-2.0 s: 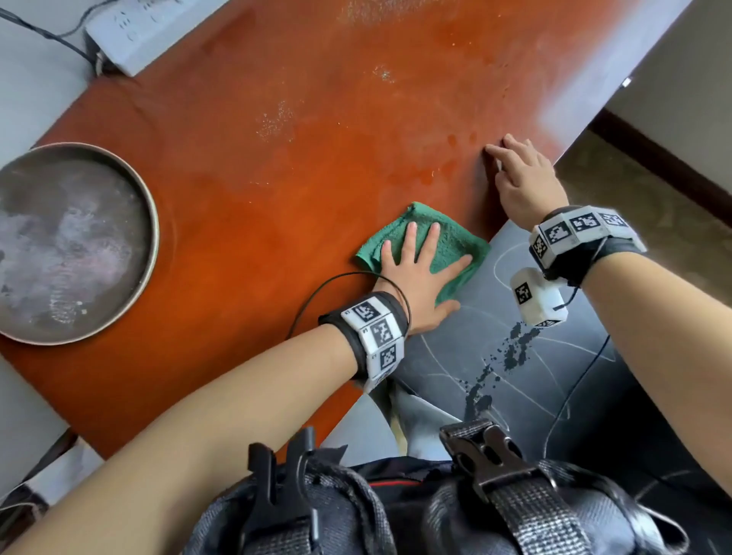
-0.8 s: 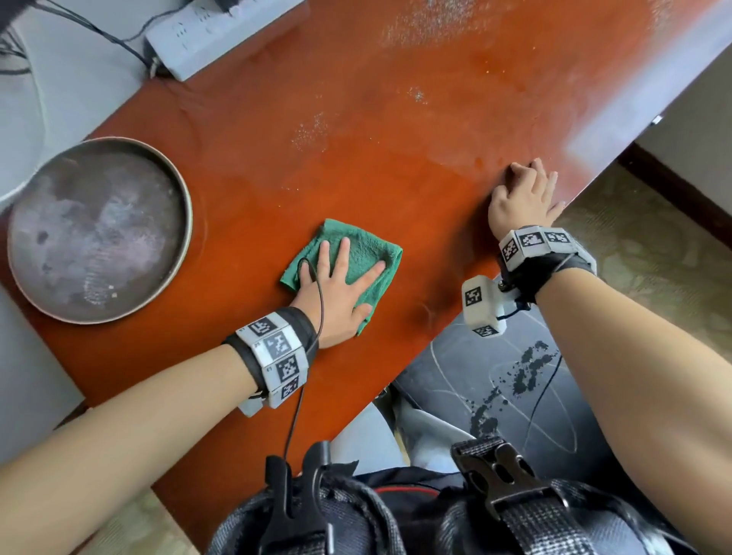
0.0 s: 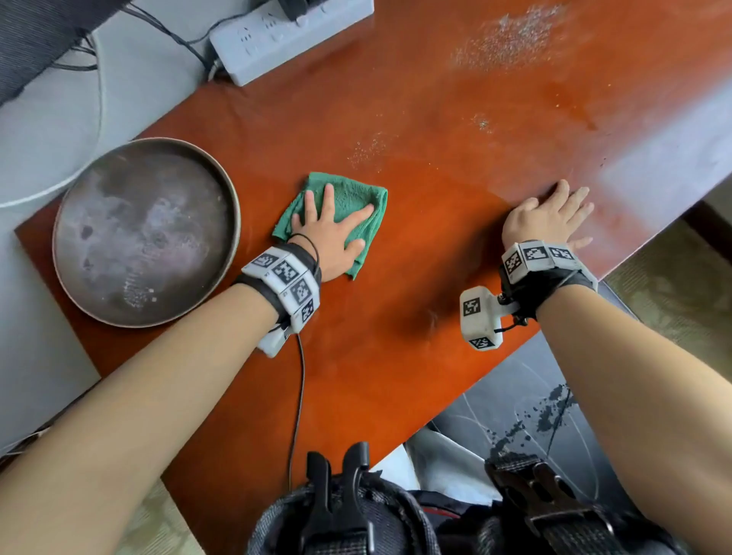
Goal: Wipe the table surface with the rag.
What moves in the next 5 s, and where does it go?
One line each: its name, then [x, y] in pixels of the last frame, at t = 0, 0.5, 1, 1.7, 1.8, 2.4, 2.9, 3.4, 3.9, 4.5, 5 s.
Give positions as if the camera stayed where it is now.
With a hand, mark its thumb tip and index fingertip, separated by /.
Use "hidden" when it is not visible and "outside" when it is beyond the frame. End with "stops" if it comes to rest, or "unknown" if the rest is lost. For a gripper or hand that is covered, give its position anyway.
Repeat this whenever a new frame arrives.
green rag: [334, 220] [367, 161] [320, 191] [262, 138] [256, 134] [222, 123] [222, 124] [220, 125] [237, 127] [266, 147] [278, 123]
left hand: [359, 238]/[369, 205] [391, 177]/[403, 152] [338, 211]/[354, 177] [284, 140]/[270, 113] [277, 129]/[261, 113] [261, 119]/[218, 91] [263, 125]/[235, 89] [259, 122]/[218, 95] [265, 136]/[242, 101] [293, 150]/[280, 113] [312, 127]/[300, 89]
right hand: [539, 204]/[563, 182] [535, 205]/[562, 182] [485, 163]/[511, 139] [460, 171]/[475, 139] stops

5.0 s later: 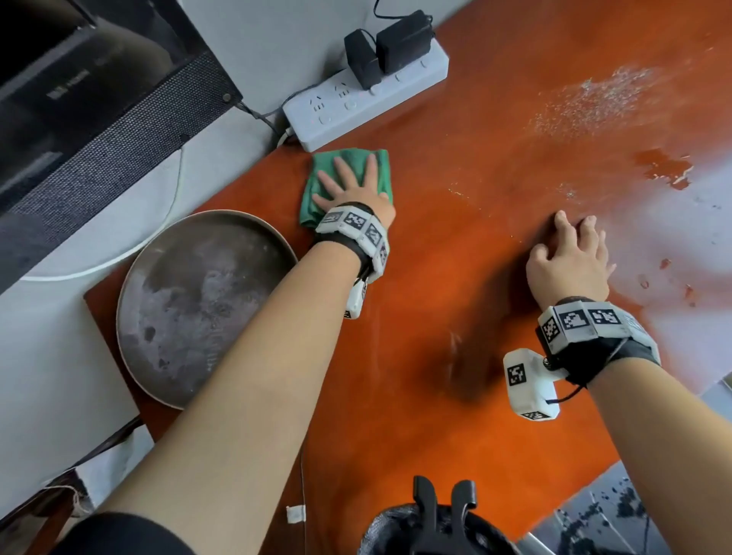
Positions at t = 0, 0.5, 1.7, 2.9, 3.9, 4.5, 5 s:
green rag: [347, 189] [391, 236] [519, 181] [478, 153] [404, 210] [482, 257] [511, 255]
left hand: [383, 194]/[370, 155] [415, 260]/[428, 217] [541, 204]/[570, 170] [508, 168]/[523, 129] [425, 222]/[435, 180] [516, 280]/[526, 232] [542, 277]/[547, 226]
right hand: [545, 248]/[559, 213] [551, 247]/[560, 212] [664, 251]/[709, 218] [666, 250]/[712, 219] [666, 249]/[712, 218] [672, 250]/[718, 218] [667, 245]/[709, 214]

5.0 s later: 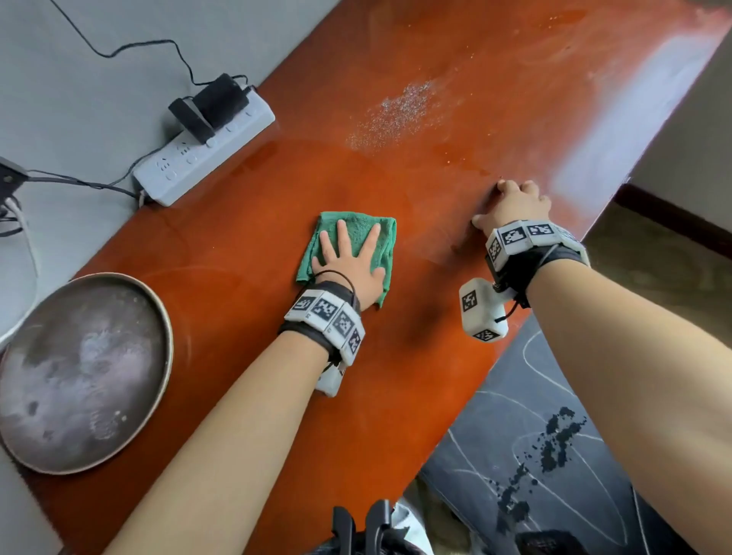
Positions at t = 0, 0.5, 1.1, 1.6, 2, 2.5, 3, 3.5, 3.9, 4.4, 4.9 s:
green rag: [349, 254] [273, 321] [208, 257] [333, 194] [231, 236] [255, 301] [319, 323] [389, 245] [396, 208] [344, 279] [370, 240]
left hand: [378, 266]/[373, 223] [300, 317]/[268, 289] [229, 254]/[197, 233] [364, 203]/[353, 166] [259, 241]/[239, 208] [278, 322]/[280, 273] [350, 351]/[351, 297] [415, 271]/[424, 224] [421, 234]/[429, 191] [359, 310]/[382, 265] [391, 265]/[408, 221]
right hand: [473, 216]/[501, 184] [474, 217]/[496, 188] [475, 219]/[498, 186] [475, 219]/[500, 185] [475, 217]/[500, 183] [473, 217]/[500, 184] [472, 218]/[499, 184] [474, 217]/[499, 183] [476, 218]/[500, 184] [478, 217]/[501, 183] [506, 184]/[529, 153]

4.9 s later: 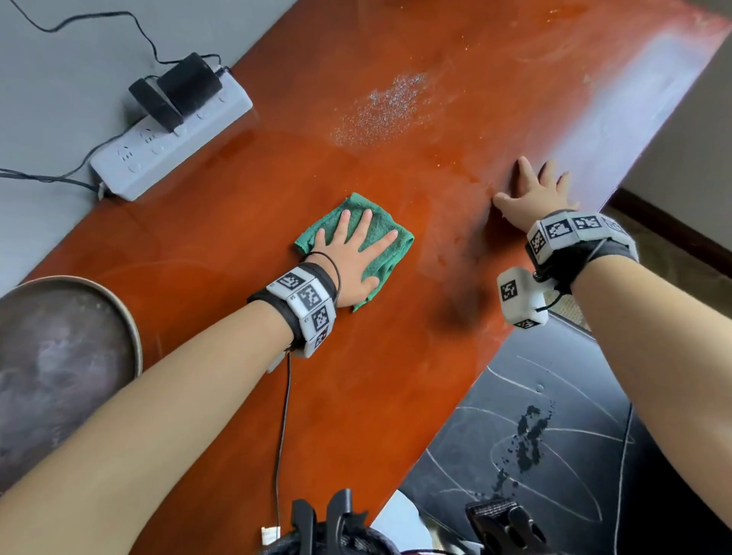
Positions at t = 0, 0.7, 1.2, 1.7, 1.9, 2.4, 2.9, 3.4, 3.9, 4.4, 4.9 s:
green rag: [355, 247] [413, 158] [389, 202] [335, 249] [335, 249] [336, 248] [303, 213] [367, 142] [275, 203] [313, 320] [382, 308]
left hand: [375, 274]/[394, 228] [439, 180]/[449, 140] [408, 232]/[427, 188] [356, 278]/[372, 231] [356, 276]/[371, 230] [357, 272]/[370, 227] [335, 226]/[327, 182] [394, 161]/[401, 123] [303, 222]/[305, 181] [341, 343]/[340, 292] [401, 328]/[409, 282]

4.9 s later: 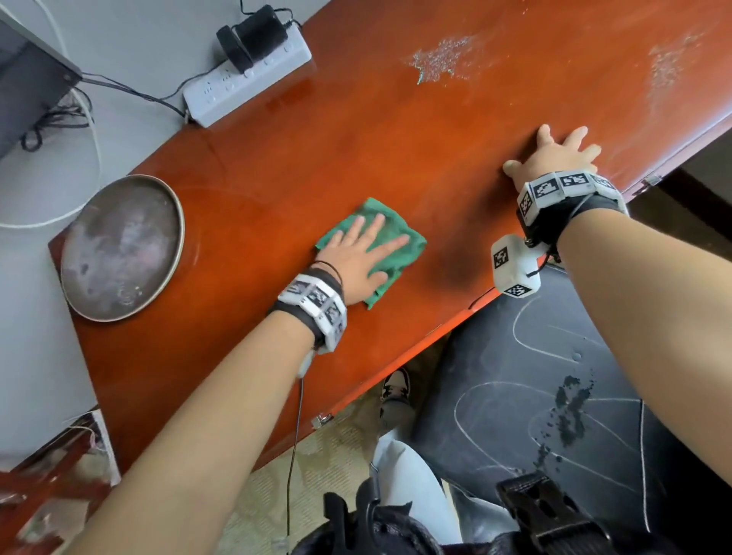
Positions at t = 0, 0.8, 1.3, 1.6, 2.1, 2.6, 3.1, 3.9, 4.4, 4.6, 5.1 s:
green rag: [371, 249] [267, 312] [362, 309] [417, 280] [265, 313] [278, 253] [380, 301] [383, 301] [447, 230] [465, 200] [423, 237]
left hand: [383, 272]/[402, 232] [284, 335]/[290, 287] [374, 342]/[400, 299] [424, 317]/[453, 279] [295, 324]/[286, 280] [304, 272]/[303, 226] [375, 340]/[416, 306] [395, 339]/[429, 302] [461, 268]/[492, 231] [484, 234]/[510, 193] [434, 274]/[469, 236]
right hand: [506, 165]/[545, 132] [506, 166]/[545, 129] [504, 165]/[544, 127] [506, 165]/[544, 129] [506, 165]/[544, 128] [505, 166]/[543, 130] [505, 166]/[542, 130] [505, 165]/[543, 127] [526, 166]/[541, 127] [534, 166]/[537, 131] [561, 173]/[542, 140]

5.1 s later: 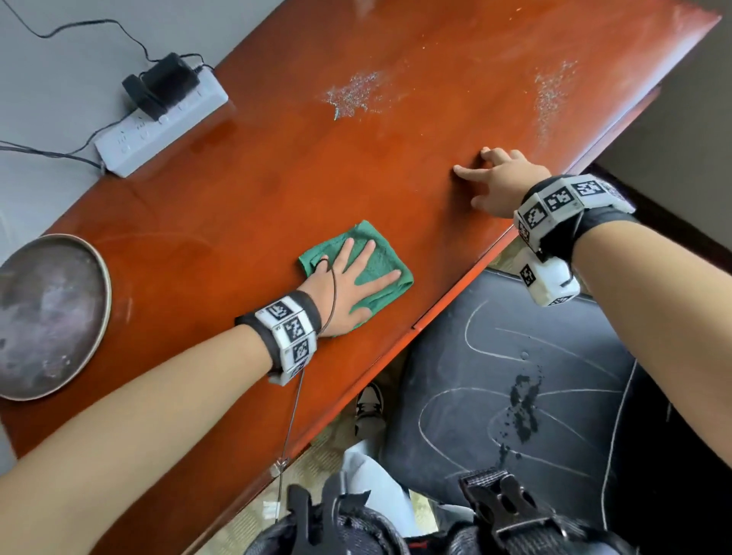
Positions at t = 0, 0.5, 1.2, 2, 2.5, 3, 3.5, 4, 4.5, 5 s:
green rag: [356, 270] [380, 309] [344, 246] [347, 193] [399, 197] [426, 123] [301, 187] [272, 160] [353, 101] [325, 123]
left hand: [371, 305]/[398, 265] [394, 341]/[425, 303] [370, 260]/[378, 220] [371, 218]/[386, 181] [409, 232]/[442, 201] [441, 154]/[466, 119] [318, 218]/[337, 177] [294, 186]/[308, 149] [370, 127]/[391, 94] [334, 156]/[354, 119]
right hand: [474, 196]/[455, 166] [473, 204]/[453, 166] [473, 204]/[454, 167] [489, 128]/[483, 119] [493, 143]/[499, 110] [510, 147]/[499, 110] [429, 145]/[440, 105] [408, 140]/[429, 107] [407, 137]/[426, 106] [421, 142]/[427, 107]

